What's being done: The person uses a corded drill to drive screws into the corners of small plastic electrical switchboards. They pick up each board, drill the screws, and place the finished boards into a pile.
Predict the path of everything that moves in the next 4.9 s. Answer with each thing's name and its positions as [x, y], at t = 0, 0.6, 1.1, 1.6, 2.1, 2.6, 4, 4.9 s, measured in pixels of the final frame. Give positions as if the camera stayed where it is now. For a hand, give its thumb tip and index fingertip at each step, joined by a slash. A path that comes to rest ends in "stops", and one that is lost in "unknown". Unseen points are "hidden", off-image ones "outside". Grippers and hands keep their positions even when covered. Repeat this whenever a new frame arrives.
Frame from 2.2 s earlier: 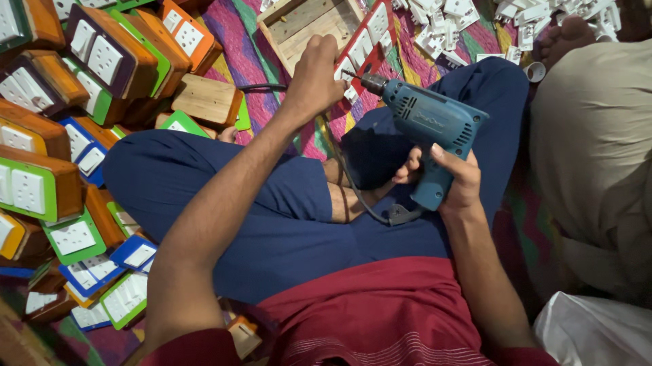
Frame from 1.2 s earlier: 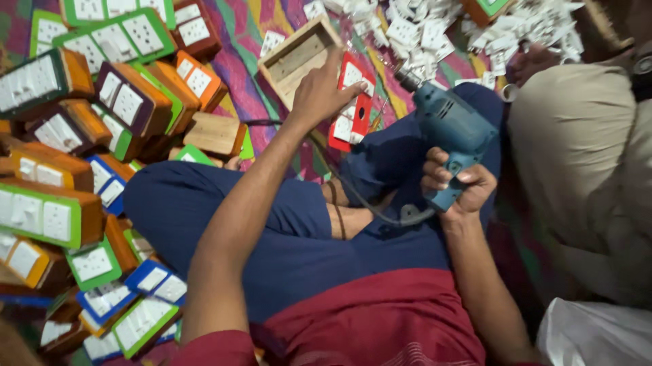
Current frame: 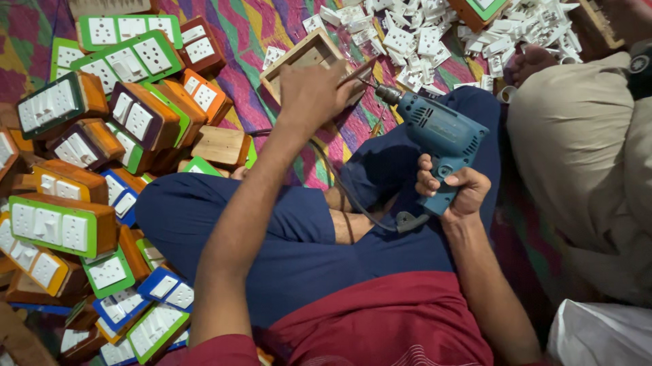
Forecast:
red switchboard faceplate: [354, 79] [340, 82] [353, 81] [354, 82] [355, 81] [357, 80] stops
left hand: [352, 85]/[337, 71] [337, 82]/[337, 48] [349, 80]/[343, 72] [351, 76]/[344, 69] [345, 72]/[345, 68] [348, 70]/[348, 64] [350, 71]/[355, 70] [352, 67]/[353, 73]
right hand: [457, 180]/[428, 159] [460, 178]/[430, 159] [451, 181]/[426, 143] [454, 182]/[428, 143] [452, 182]/[428, 143] [458, 183]/[430, 148] [449, 175]/[427, 144] [451, 174]/[428, 151]

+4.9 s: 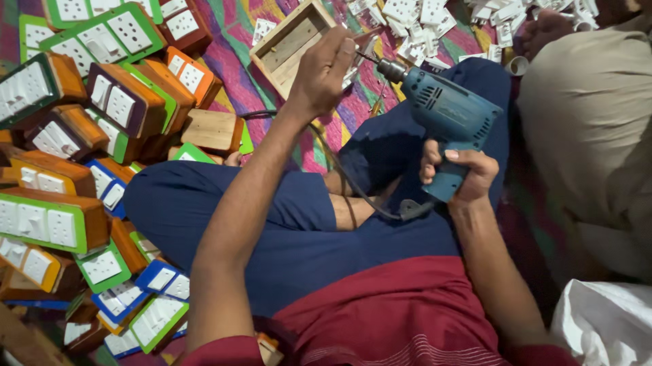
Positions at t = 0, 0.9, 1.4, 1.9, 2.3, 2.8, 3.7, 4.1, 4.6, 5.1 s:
teal corded drill: [450, 108] [436, 117] [432, 119] [433, 117] [432, 117] [431, 114] [437, 103] [433, 94] [430, 91] [433, 76]
red switchboard faceplate: [360, 53] [350, 52] [347, 53] [347, 53] [347, 53] [345, 54] [332, 66] [332, 66] [333, 69] [328, 66]
left hand: [349, 40]/[351, 46] [335, 31]/[336, 42] [331, 33]/[335, 51] [328, 30]/[331, 55] [330, 31]/[330, 59] [309, 36]/[323, 67] [308, 32]/[350, 51] [309, 30]/[345, 48] [314, 38]/[350, 50] [298, 32]/[344, 45]
right hand: [455, 154]/[431, 129] [445, 164]/[422, 126] [435, 160]/[412, 132] [440, 153]/[415, 128] [441, 154]/[416, 131] [439, 154]/[415, 129] [435, 141]/[421, 118] [434, 129]/[416, 112] [432, 126]/[414, 110] [445, 106]/[420, 92]

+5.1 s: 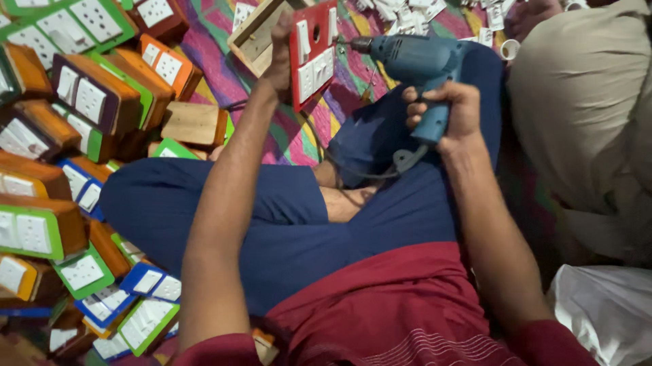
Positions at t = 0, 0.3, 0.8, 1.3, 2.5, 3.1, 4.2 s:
teal corded drill: [423, 62] [422, 50] [421, 51] [415, 52] [422, 23] [420, 24] [420, 31]
left hand: [281, 16]/[331, 30] [277, 22]/[332, 35] [270, 16]/[327, 25] [265, 14]/[321, 17] [262, 11]/[319, 19] [265, 15]/[318, 21] [274, 14]/[317, 18]
right hand: [435, 93]/[409, 79] [439, 80]/[415, 69] [433, 78]/[408, 75] [420, 79]/[406, 75] [434, 37]/[426, 40] [435, 39]/[416, 38] [414, 57]/[436, 21]

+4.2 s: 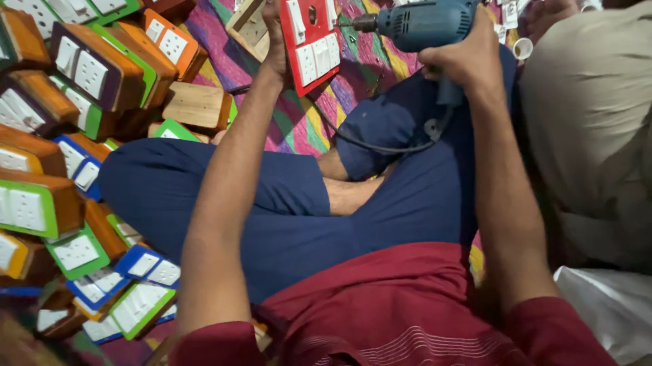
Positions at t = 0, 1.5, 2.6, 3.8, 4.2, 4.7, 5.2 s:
teal corded drill: [431, 25] [438, 29] [439, 92] [419, 95] [423, 93] [421, 95] [417, 82]
red switchboard faceplate: [312, 39] [327, 45] [313, 83] [318, 81] [324, 79] [327, 66] [318, 92]
left hand: outside/[327, 5] outside/[321, 9] [320, 61]/[302, 33] [322, 65]/[314, 40] [322, 62]/[320, 38] [321, 61]/[327, 12] [329, 54]/[327, 18]
right hand: [423, 51]/[448, 16] [438, 52]/[442, 28] [437, 118]/[441, 87] [423, 114]/[427, 90] [423, 111]/[432, 93] [421, 117]/[423, 98] [421, 102]/[420, 88]

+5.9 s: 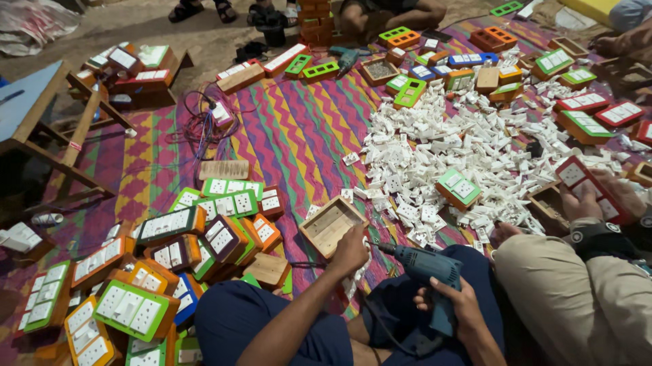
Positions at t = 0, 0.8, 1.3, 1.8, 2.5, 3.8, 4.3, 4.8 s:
red switchboard faceplate: [357, 269] [368, 258] [378, 278] [384, 273] [377, 270] [371, 268] [369, 266] [376, 266]
left hand: [366, 246]/[363, 228] [367, 221]/[366, 217] [376, 229]/[382, 245] [382, 225]/[379, 243] [370, 220]/[375, 237] [369, 219]/[371, 234] [364, 217]/[370, 225] [372, 225]/[381, 232]
right hand: [434, 281]/[433, 276] [430, 281]/[453, 268] [389, 252]/[397, 239] [375, 269]/[396, 246] [397, 276]/[414, 233] [399, 272]/[411, 258] [398, 267]/[407, 249] [393, 278]/[412, 240]

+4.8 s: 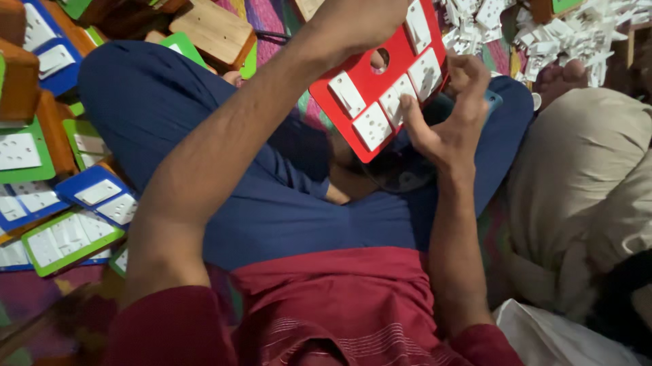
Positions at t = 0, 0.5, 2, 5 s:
red switchboard faceplate: [385, 76] [376, 76] outside hidden
open wooden box: [309, 8] [309, 8] [369, 8] hidden
left hand: [405, 4]/[410, 21] [392, 5]/[396, 23] [342, 26]/outside unknown
right hand: [403, 102]/[461, 55] [368, 134]/[463, 52] [457, 74]/[453, 63] [447, 75]/[439, 68]

